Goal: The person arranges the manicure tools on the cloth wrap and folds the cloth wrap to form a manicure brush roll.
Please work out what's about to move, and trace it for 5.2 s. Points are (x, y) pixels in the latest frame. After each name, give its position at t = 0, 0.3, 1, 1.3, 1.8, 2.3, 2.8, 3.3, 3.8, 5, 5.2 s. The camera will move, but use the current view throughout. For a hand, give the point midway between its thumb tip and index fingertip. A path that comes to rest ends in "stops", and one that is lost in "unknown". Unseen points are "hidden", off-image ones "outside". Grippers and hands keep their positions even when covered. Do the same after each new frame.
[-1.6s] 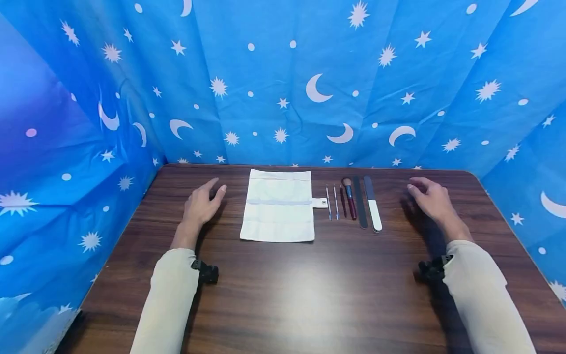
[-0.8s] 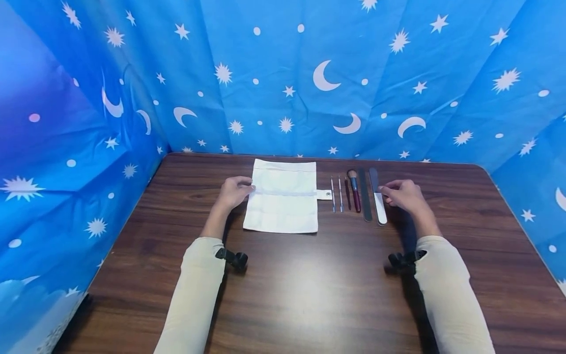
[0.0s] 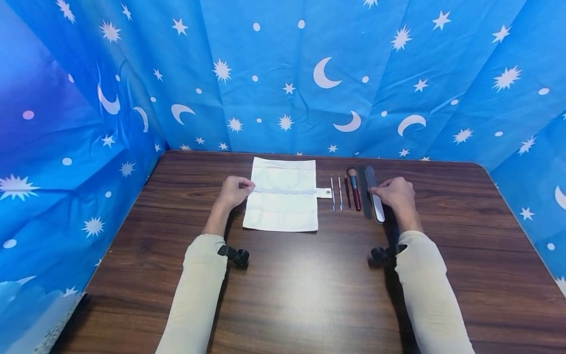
grey and white nail buffer: (375, 194) (376, 191) (359, 174) (331, 167) (302, 157) (283, 158) (277, 160) (275, 162) (272, 166) (262, 176) (264, 176)
right hand: (378, 192) (380, 189) (360, 167) (335, 162) (307, 155) (287, 162) (280, 164) (277, 167) (275, 171) (269, 178) (270, 173)

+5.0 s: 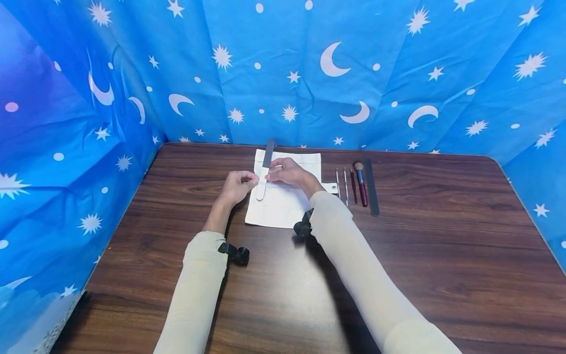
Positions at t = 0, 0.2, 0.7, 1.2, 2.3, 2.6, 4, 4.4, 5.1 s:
grey and white nail buffer: (265, 170) (267, 170) (266, 171) (266, 173) (262, 190) stops
left hand: (261, 180) (262, 180) (262, 181) (262, 181) (261, 182) (261, 181) (273, 187) stops
right hand: (272, 172) (273, 167) (275, 159) (274, 163) (268, 185) (269, 185) (355, 157) (378, 177) (375, 184)

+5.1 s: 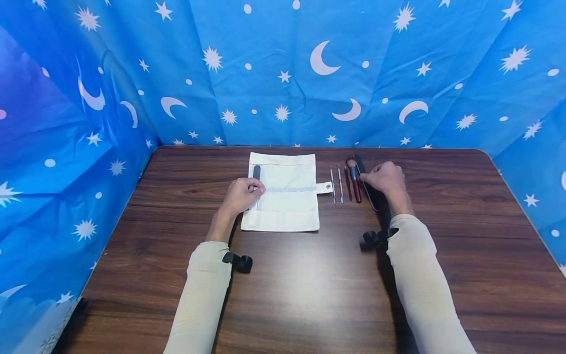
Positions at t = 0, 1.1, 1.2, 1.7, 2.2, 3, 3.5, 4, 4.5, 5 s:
black nail file: (365, 182) (362, 168) (356, 163) (304, 164) (291, 160) (273, 181) (272, 182) (273, 183) (271, 187) (271, 188)
right hand: (369, 180) (363, 160) (357, 157) (309, 160) (297, 160) (282, 177) (280, 175) (285, 161) (280, 171) (280, 175)

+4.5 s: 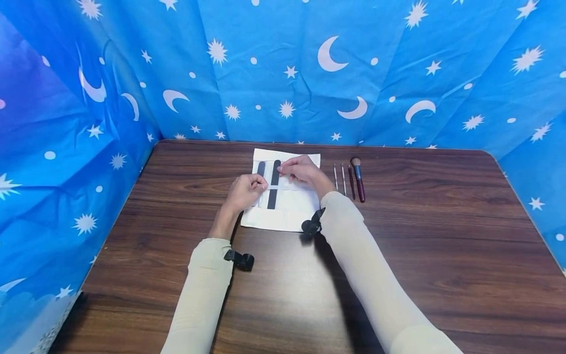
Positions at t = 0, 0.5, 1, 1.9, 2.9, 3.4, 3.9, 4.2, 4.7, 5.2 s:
large red-handled brush: (358, 179) (358, 179) (358, 179) (358, 179) (361, 179) (354, 160) (309, 162) (302, 164) (294, 169) (289, 181)
left hand: (270, 186) (270, 186) (270, 186) (287, 176) (289, 186) stops
right hand: (283, 168) (283, 172) (283, 172) (358, 160) (364, 175) (356, 155) (315, 156) (307, 160) (299, 165) (293, 177)

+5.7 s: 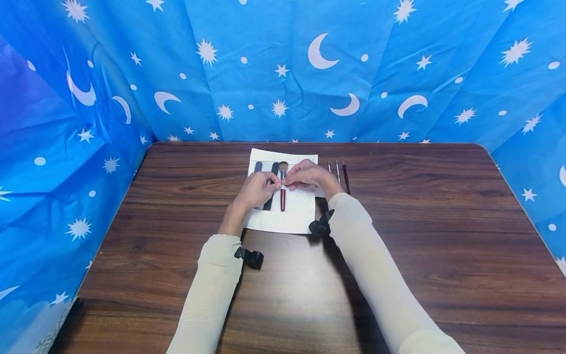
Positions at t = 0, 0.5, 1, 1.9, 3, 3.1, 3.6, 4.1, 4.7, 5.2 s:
thin dark red tool: (346, 179) (346, 179) (345, 177) (345, 175) (315, 166) (308, 167) (300, 169) (294, 179) (294, 186) (294, 187)
right hand: (288, 182) (293, 173) (322, 157) (349, 173) (321, 155) (315, 156) (306, 161) (300, 170) (298, 178) (300, 174)

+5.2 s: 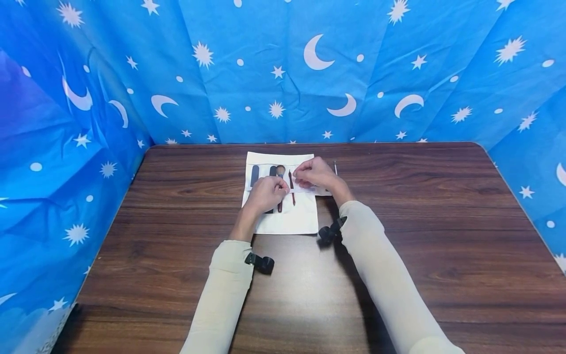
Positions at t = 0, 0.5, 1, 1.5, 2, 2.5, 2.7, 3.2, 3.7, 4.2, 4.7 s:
metal cuticle pusher: (336, 170) (336, 170) (336, 170) (338, 181) (340, 180) (339, 173) (330, 167) (303, 167) (302, 168) (303, 167) (301, 172)
right hand: (298, 175) (317, 168) (349, 163) (343, 177) (343, 180) (341, 172) (332, 161) (307, 164) (306, 165) (306, 160) (304, 167)

